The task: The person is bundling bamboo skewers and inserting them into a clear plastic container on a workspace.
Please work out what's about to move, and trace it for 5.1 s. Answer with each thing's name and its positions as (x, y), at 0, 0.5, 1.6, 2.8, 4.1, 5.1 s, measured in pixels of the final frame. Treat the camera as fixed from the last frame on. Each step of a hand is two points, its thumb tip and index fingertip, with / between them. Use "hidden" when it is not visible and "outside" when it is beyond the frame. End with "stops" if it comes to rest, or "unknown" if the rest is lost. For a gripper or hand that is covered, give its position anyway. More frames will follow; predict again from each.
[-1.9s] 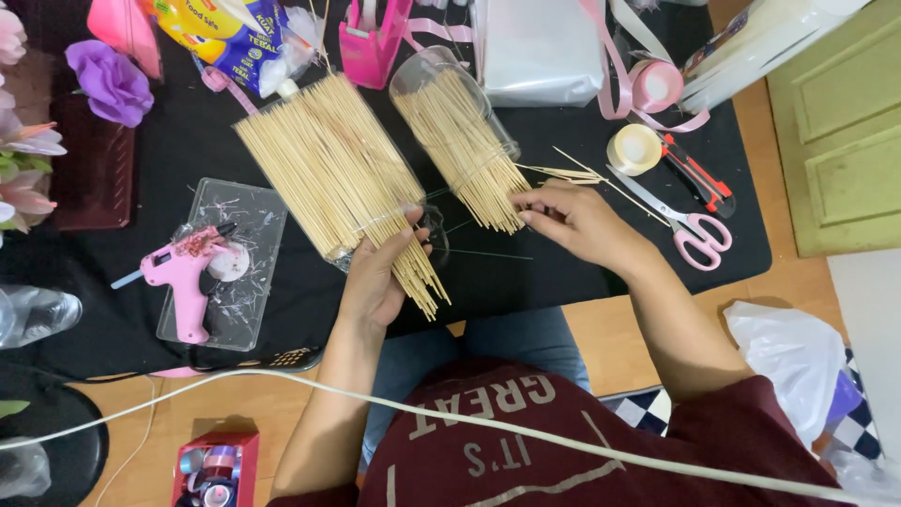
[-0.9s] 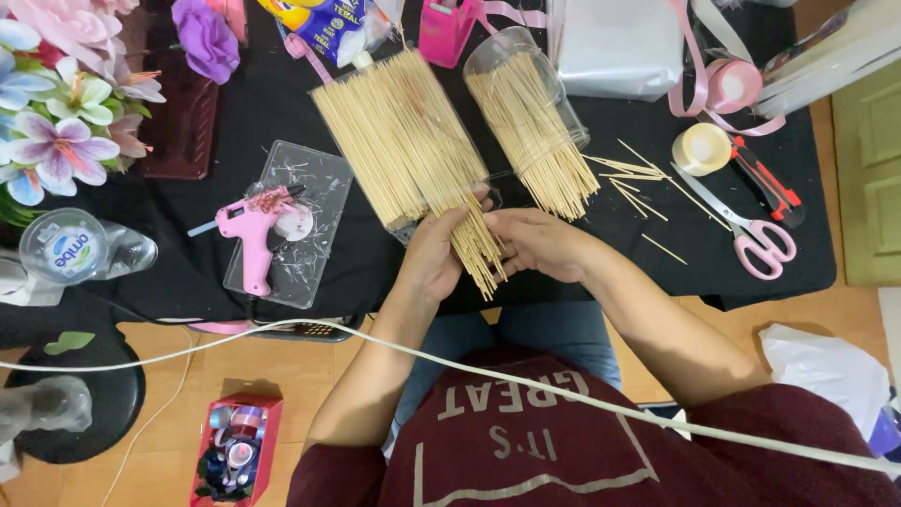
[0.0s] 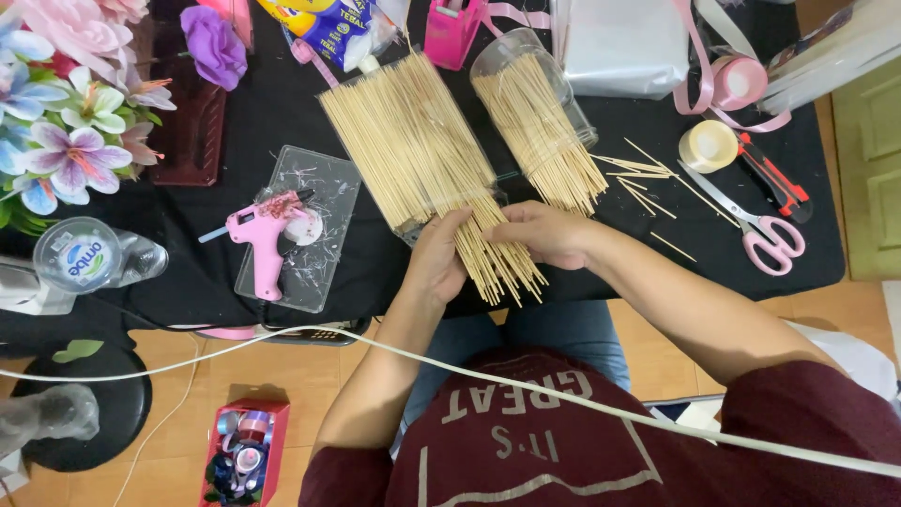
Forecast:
bundle of bamboo skewers: (504, 248) (512, 244) (581, 272) (612, 219) (603, 244) (626, 221)
left hand: (472, 204)/(473, 208) (479, 201)/(476, 208) (480, 203)/(481, 188) (481, 208)/(480, 189) (482, 205)/(483, 183) (481, 204)/(481, 180)
right hand: (487, 230)/(483, 235) (485, 216)/(483, 228) (574, 280)/(581, 296) (574, 228)/(571, 233) (544, 221)/(553, 217) (609, 238)/(621, 246)

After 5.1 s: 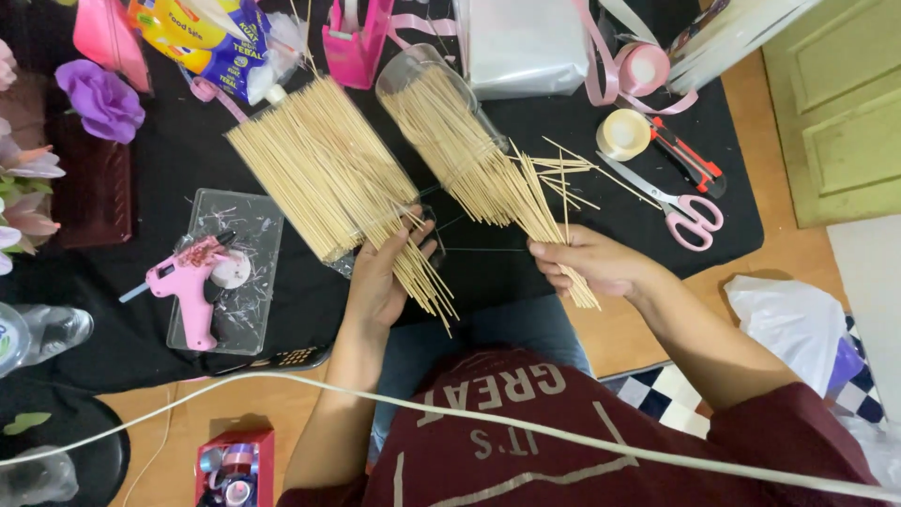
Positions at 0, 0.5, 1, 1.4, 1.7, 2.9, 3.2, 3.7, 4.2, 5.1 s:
bundle of bamboo skewers: (546, 232) (520, 242) (510, 251) (527, 237) (511, 238) (490, 170) (495, 176) (491, 171) (486, 173) (495, 170)
right hand: (533, 251)/(544, 257) (508, 251)/(506, 261) (502, 265)/(498, 273) (517, 238)/(514, 248) (497, 242)/(495, 252) (499, 144)/(471, 169) (504, 163)/(478, 183) (517, 195)/(473, 159) (517, 237)/(480, 153) (515, 218)/(518, 165)

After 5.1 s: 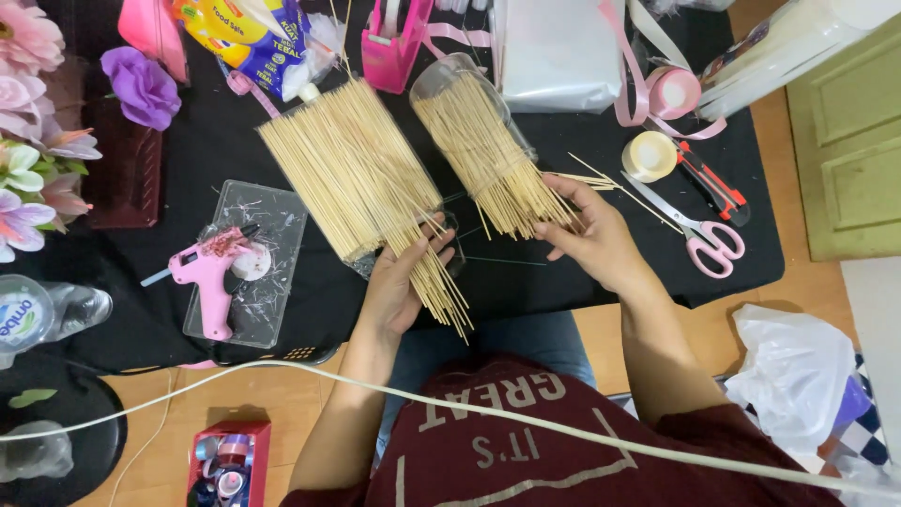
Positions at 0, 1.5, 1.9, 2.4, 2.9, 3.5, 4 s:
right hand: (541, 230)/(547, 177) (563, 213)/(614, 182) (597, 209)/(571, 232) (528, 242)/(522, 229) (510, 212)/(510, 204) (461, 278)/(460, 266) (449, 302)/(443, 277)

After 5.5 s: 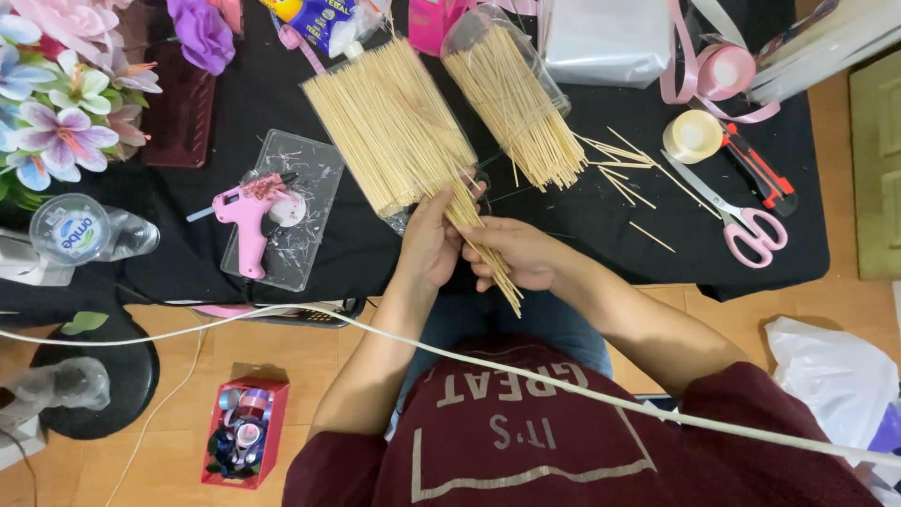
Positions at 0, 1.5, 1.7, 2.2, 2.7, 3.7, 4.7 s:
bundle of bamboo skewers: (476, 237) (572, 287) (594, 299) (586, 288) (597, 293) (606, 222) (568, 197)
left hand: (451, 185)/(455, 169) (447, 187)/(449, 186) (449, 194)/(448, 189) (487, 230)/(426, 200) (532, 207)/(548, 211) (602, 233)/(596, 230) (627, 208)/(624, 166)
right hand: (461, 227)/(458, 237) (585, 309)/(589, 320) (602, 314)/(607, 327) (593, 300)/(600, 312) (596, 300)/(608, 312) (601, 246)/(586, 257) (528, 225)/(525, 202)

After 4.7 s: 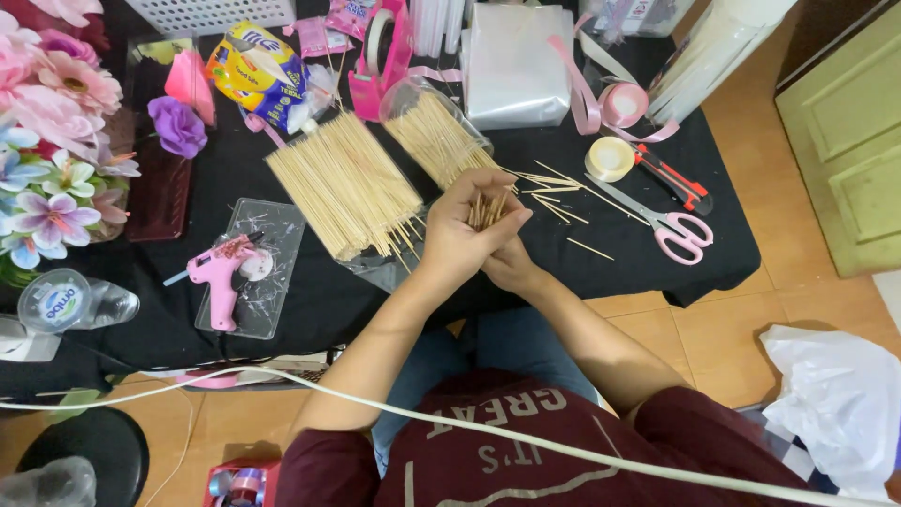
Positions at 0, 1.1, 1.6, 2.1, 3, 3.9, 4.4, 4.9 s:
bundle of bamboo skewers: (487, 214) (426, 223) (463, 223) (540, 202) (512, 188) (441, 147) hidden hidden
left hand: (526, 212)/(515, 178) (404, 170)/(414, 209) (450, 178)/(460, 204) (458, 226)/(444, 201) (490, 203)/(493, 188) (464, 244)/(470, 237) (465, 233)/(464, 225) (488, 232)/(486, 220)
right hand: (466, 247)/(459, 227) (473, 258)/(463, 227) (520, 259)/(514, 241) (588, 247)/(586, 225) (569, 230)/(567, 214) (455, 165)/(453, 160) (539, 174)/(516, 180) (508, 197)/(485, 198)

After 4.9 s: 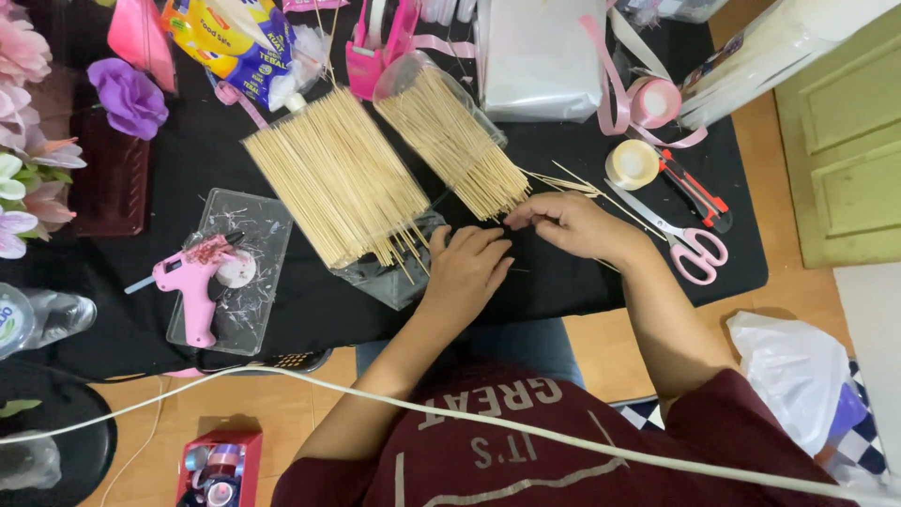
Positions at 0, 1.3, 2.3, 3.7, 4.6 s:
small bunch of bamboo skewers: hidden (367, 238) (377, 232) (391, 224) (416, 243)
left hand: (511, 259)/(509, 244) (381, 293)/(377, 290) (389, 292)/(389, 295) (389, 299)/(387, 296) (408, 287)/(413, 277)
right hand: (537, 224)/(511, 223) (399, 280)/(390, 272) (395, 261)/(402, 229) (415, 263)/(425, 236) (400, 243)/(403, 237)

